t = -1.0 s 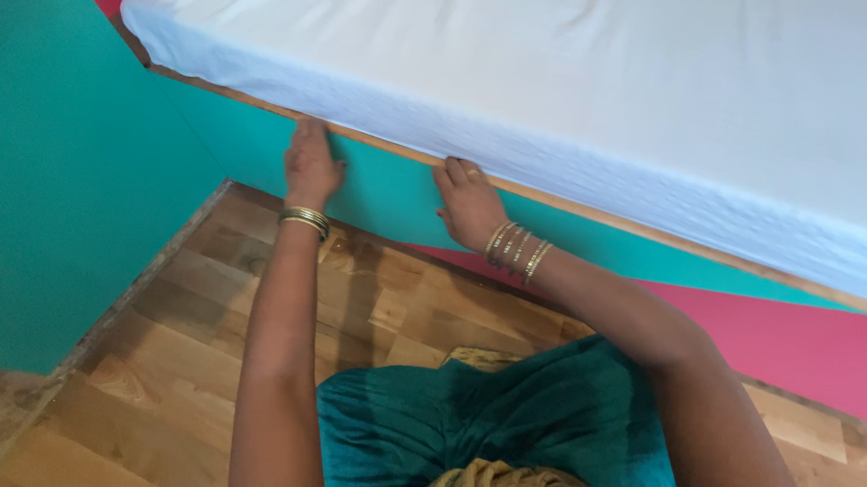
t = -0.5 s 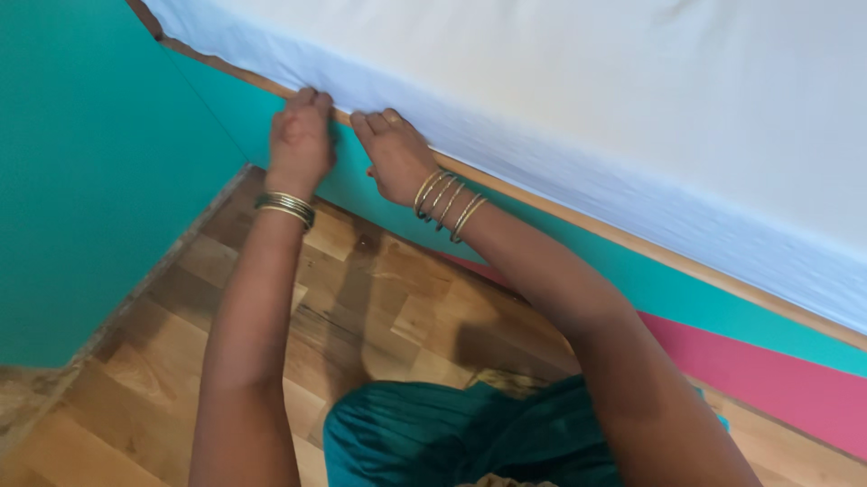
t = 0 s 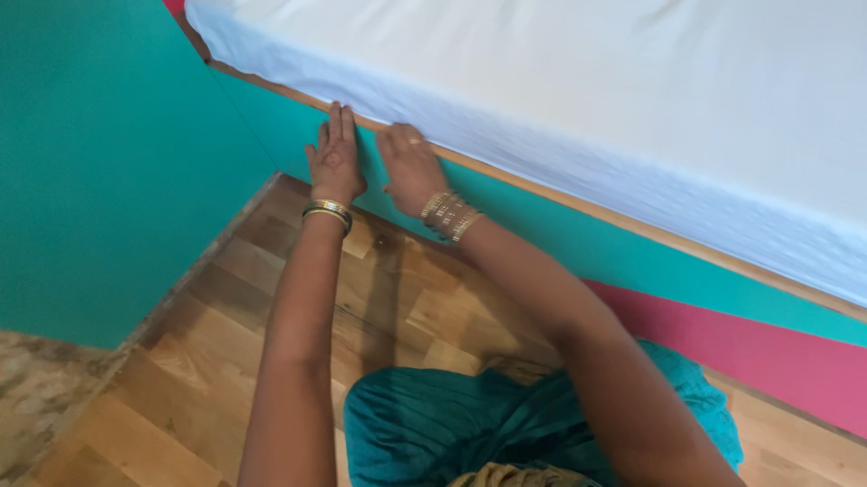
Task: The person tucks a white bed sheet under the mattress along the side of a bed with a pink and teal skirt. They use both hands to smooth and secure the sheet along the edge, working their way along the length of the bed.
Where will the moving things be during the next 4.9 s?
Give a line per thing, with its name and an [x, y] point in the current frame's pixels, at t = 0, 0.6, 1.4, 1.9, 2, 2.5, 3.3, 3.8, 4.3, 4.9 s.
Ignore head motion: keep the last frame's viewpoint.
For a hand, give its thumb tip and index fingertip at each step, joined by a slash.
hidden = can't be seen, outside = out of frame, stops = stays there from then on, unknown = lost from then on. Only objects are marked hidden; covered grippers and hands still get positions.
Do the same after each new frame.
white bed sheet: [583, 101] [576, 114] [642, 140] [678, 141] [683, 144] [718, 138] [751, 171] [795, 168] [779, 178] [817, 173]
left hand: [360, 173]/[344, 113] [451, 169]/[454, 157] [610, 244]/[621, 215] [630, 225]/[633, 219] [621, 239]/[633, 210] [728, 278]/[738, 253] [728, 290]/[752, 257] [815, 300]/[839, 277] [777, 310]/[814, 280] outside
right hand: [390, 186]/[382, 136] [508, 198]/[503, 162] [650, 260]/[652, 229] [637, 250]/[644, 220] [645, 260]/[651, 219] [767, 300]/[779, 286] [824, 329]/[860, 310] [842, 317]/[855, 306] outside outside

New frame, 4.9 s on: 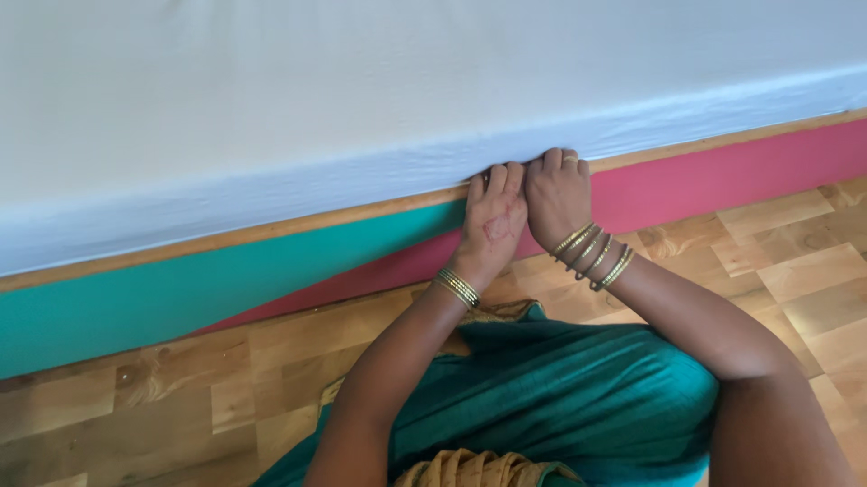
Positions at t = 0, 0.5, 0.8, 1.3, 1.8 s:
white bed sheet: [406, 95] [383, 110] [375, 104] [372, 92] [355, 107]
left hand: [517, 199]/[517, 177] [393, 232]/[393, 193] [371, 229]/[352, 195] [375, 236]/[352, 199] [375, 238]/[353, 199]
right hand: [536, 183]/[541, 171] [437, 218]/[436, 192] [389, 220]/[400, 202] [408, 223]/[402, 192] [391, 234]/[383, 199]

